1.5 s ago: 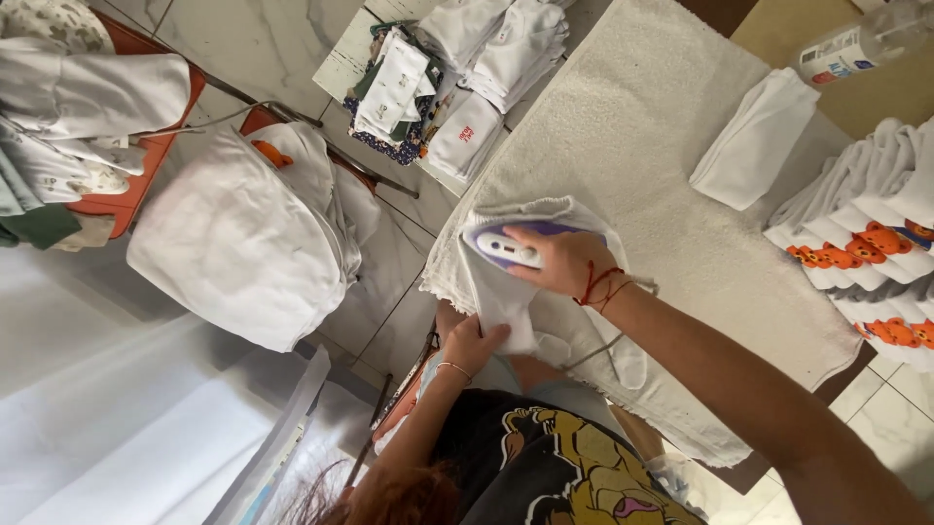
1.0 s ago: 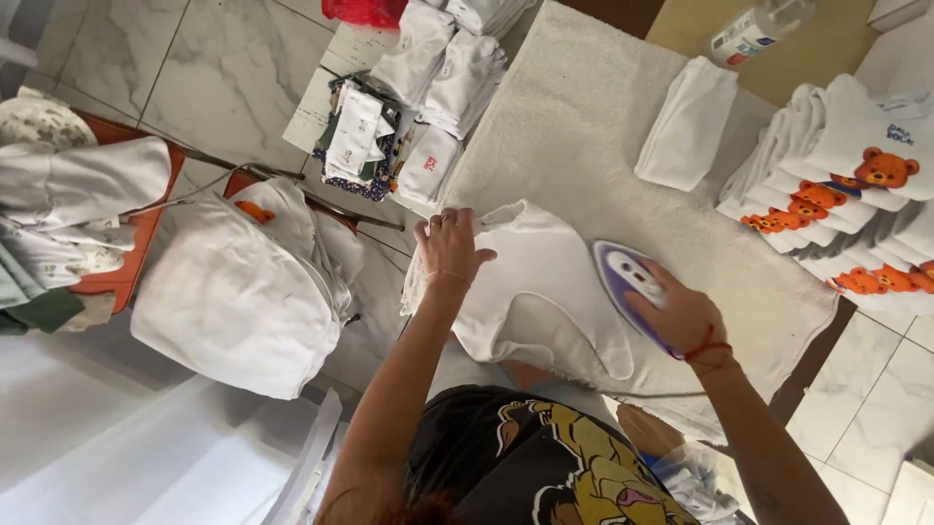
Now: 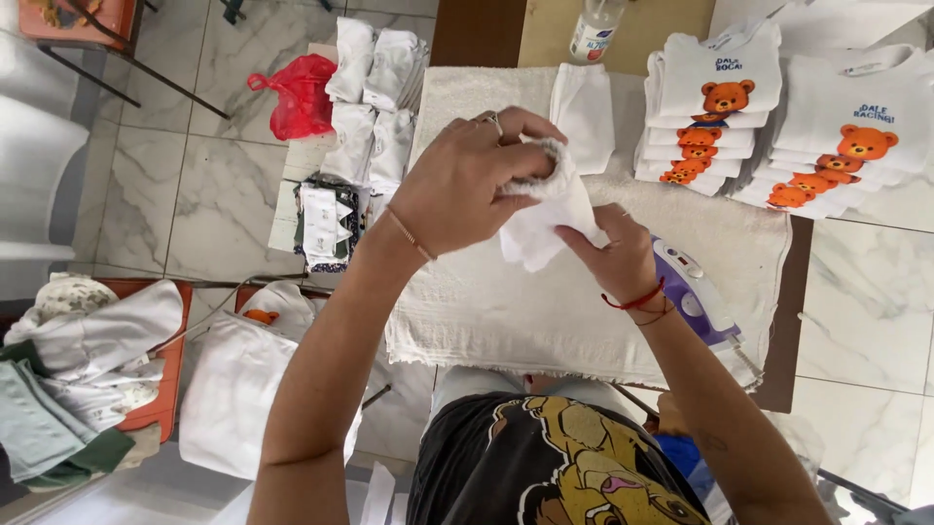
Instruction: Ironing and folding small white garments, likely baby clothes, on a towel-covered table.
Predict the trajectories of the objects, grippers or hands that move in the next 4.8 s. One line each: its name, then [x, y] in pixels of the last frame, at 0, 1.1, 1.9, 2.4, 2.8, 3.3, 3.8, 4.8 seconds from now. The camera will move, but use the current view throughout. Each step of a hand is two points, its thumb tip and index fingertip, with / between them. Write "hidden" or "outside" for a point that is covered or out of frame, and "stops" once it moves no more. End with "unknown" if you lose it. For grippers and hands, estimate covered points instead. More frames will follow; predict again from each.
white baby pants: [547, 211] [512, 285] [507, 289] [554, 254] [564, 256] [581, 252] [601, 124] [591, 121]
left hand: [541, 199]/[541, 177] [445, 321]/[433, 331] [451, 323]/[421, 317] [528, 266]/[526, 269] [535, 255]/[532, 245] [564, 250]/[548, 227] [606, 126]/[594, 102] [716, 429]/[719, 414]
right hand: [565, 232]/[579, 223] [597, 232]/[594, 232] [558, 235]/[565, 233] [608, 248]/[544, 243] [600, 242]/[617, 205] [587, 256]/[595, 231] [587, 297]/[580, 292] [756, 499]/[778, 511]

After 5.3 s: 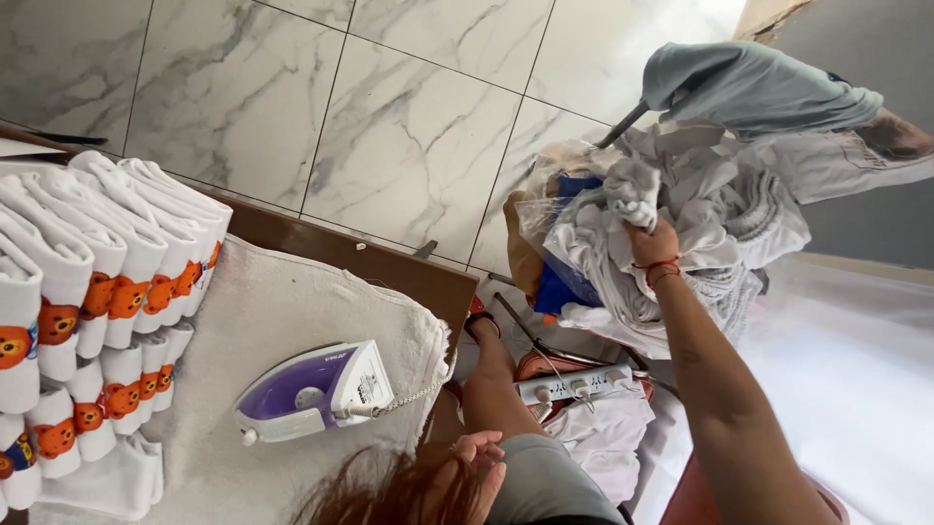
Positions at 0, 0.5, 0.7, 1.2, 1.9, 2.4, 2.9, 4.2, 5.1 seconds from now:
purple and white iron: [314, 394] [314, 394] [314, 394] [314, 394] [314, 394] [314, 394] [314, 394] [343, 512] outside
bunch of white garments: [630, 204] [718, 274] [499, 303] [369, 315] [368, 306] stops
left hand: [502, 466]/[497, 439] outside/[484, 499] outside outside outside outside outside outside outside
right hand: [626, 221]/[638, 217] [726, 310]/[737, 272] [443, 375]/[444, 358] [335, 311]/[348, 303] outside outside [345, 510]/[352, 516] outside outside

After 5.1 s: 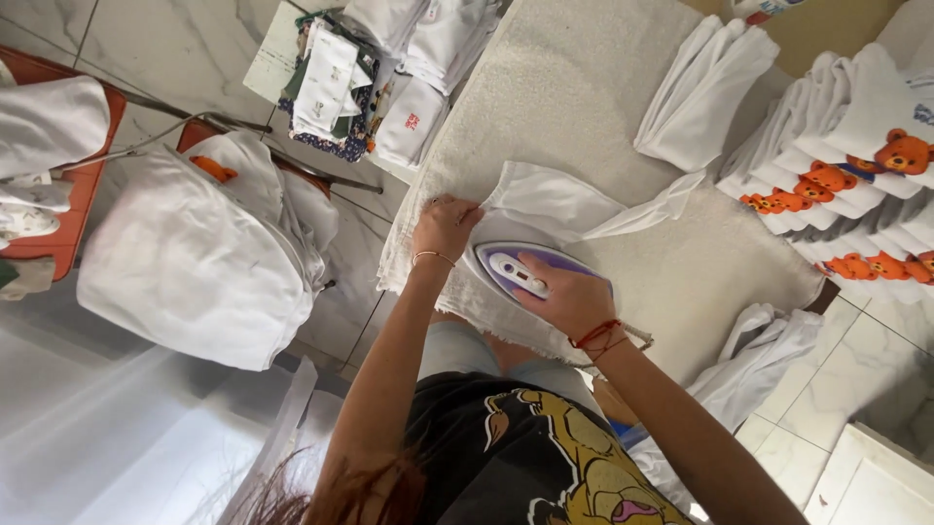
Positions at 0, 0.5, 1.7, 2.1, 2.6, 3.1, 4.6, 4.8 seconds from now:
purple and white iron: [537, 277] [626, 330] [704, 342] [704, 342] [694, 334] [592, 276] [590, 211] [585, 234]
white baby pants: [547, 216] [543, 236] [546, 282] [556, 242] [557, 229] [539, 216] [524, 228] [515, 219]
left hand: [483, 213]/[478, 208] [488, 190]/[488, 190] [562, 182]/[537, 172] [585, 168]/[566, 153] [575, 163]/[562, 145] [583, 150]/[572, 140] [457, 245]/[455, 257] [481, 258]/[455, 266]
right hand: [517, 291]/[521, 254] [613, 333]/[634, 301] [618, 346]/[624, 324] [602, 341]/[605, 339] [697, 339]/[740, 323] [595, 271]/[616, 246] [580, 211]/[588, 172] [585, 252]/[563, 224]

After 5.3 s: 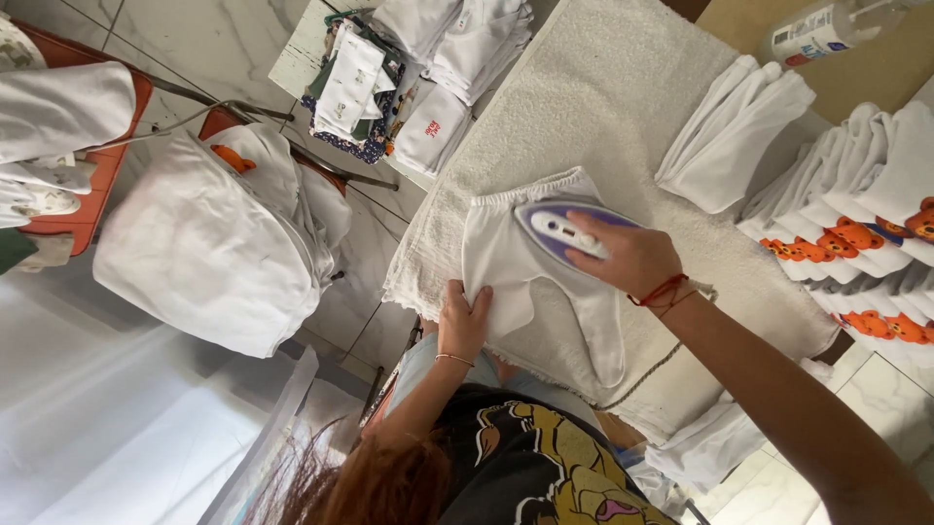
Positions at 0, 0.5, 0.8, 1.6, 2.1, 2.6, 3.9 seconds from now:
purple and white iron: [581, 238] [643, 271] [700, 320] [711, 335] stops
white baby pants: [533, 260] [555, 255] [559, 258] [708, 264] [548, 264] [553, 263] [559, 279]
left hand: [490, 289]/[472, 294] [505, 227]/[493, 198] [536, 235]/[525, 208] [737, 371]/[738, 359] [441, 326]/[464, 332] [503, 379]/[493, 372] [504, 222]/[484, 204]
right hand: [572, 252]/[565, 217] [641, 272]/[666, 241] [722, 321]/[785, 300] [745, 269]/[753, 262] [617, 255]/[596, 231] [674, 214]/[669, 205] [646, 334]/[656, 328]

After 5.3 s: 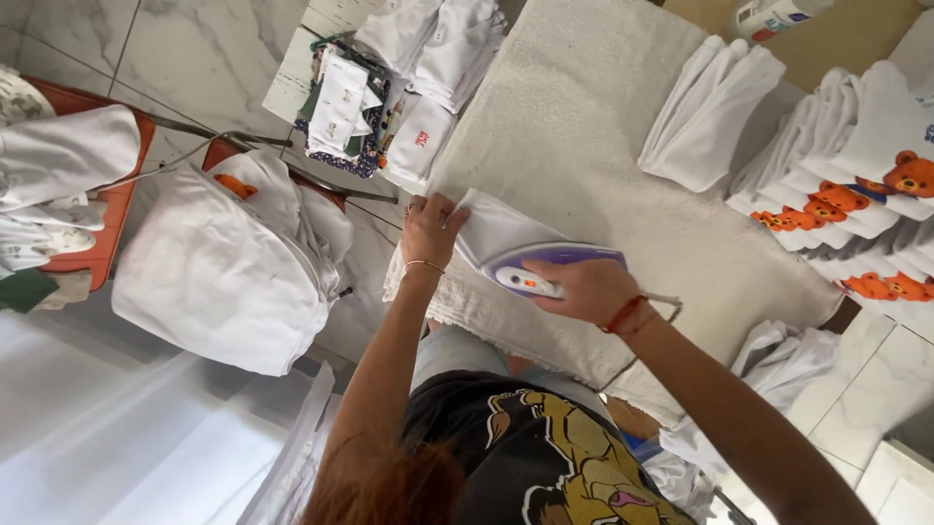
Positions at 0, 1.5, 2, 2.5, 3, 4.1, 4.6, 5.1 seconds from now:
purple and white iron: [552, 274] [702, 344] [629, 322] [621, 300] [622, 306] [703, 314] [711, 317] [715, 325]
white baby pants: [511, 233] [621, 302] [586, 285] [586, 285] [590, 274] [808, 119] [760, 129] [729, 114]
left hand: [468, 213]/[447, 213] [681, 389]/[658, 346] [505, 256]/[505, 251] [507, 241]/[506, 240] [582, 260]/[579, 248] [812, 94]/[815, 80] [786, 115]/[807, 110] [734, 196]/[763, 186]
right hand: [535, 300]/[525, 265] [723, 339]/[749, 327] [651, 339]/[665, 295] [642, 295]/[671, 278] [656, 292]/[683, 285] [747, 307]/[770, 291] [755, 311]/[781, 294] [847, 372]/[860, 379]

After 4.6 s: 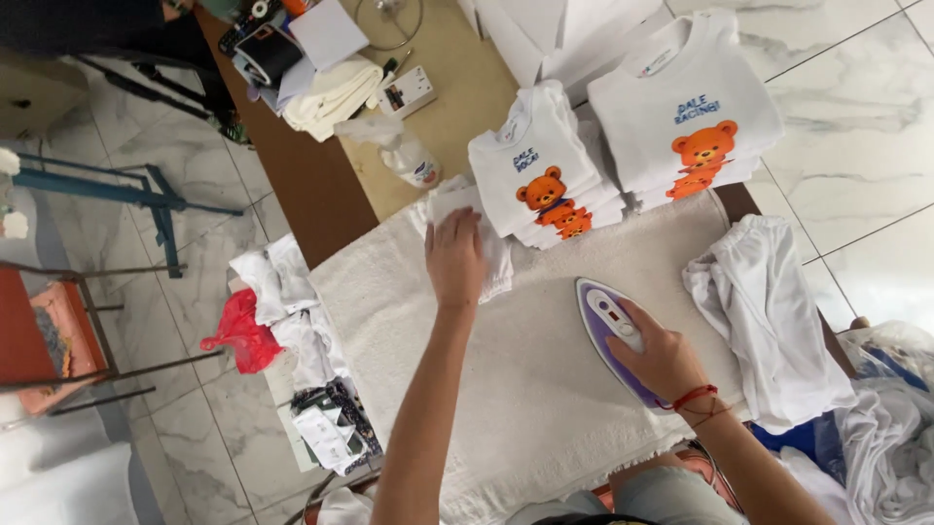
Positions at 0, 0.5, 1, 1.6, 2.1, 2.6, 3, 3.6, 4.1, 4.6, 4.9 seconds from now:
white baby pants: hidden [782, 272] [825, 356] [704, 415] [531, 468] [474, 469] [470, 465] [457, 503] [422, 452] [463, 431] [472, 421]
left hand: [473, 228]/[476, 216] [496, 308]/[495, 294] [831, 335]/[810, 279] [704, 509]/[651, 471] outside outside [329, 499]/[313, 510] outside [285, 492]/[288, 501] [408, 489]/[424, 488] [436, 441]/[413, 451]
right hand: [610, 342]/[621, 300] [742, 295]/[759, 287] [875, 324]/[863, 320] [852, 444]/[830, 417] [707, 470]/[703, 452] [682, 451]/[673, 438] [697, 426]/[693, 418] [672, 458]/[666, 446] [615, 380]/[611, 380] [604, 496]/[603, 482] [596, 423]/[596, 420]

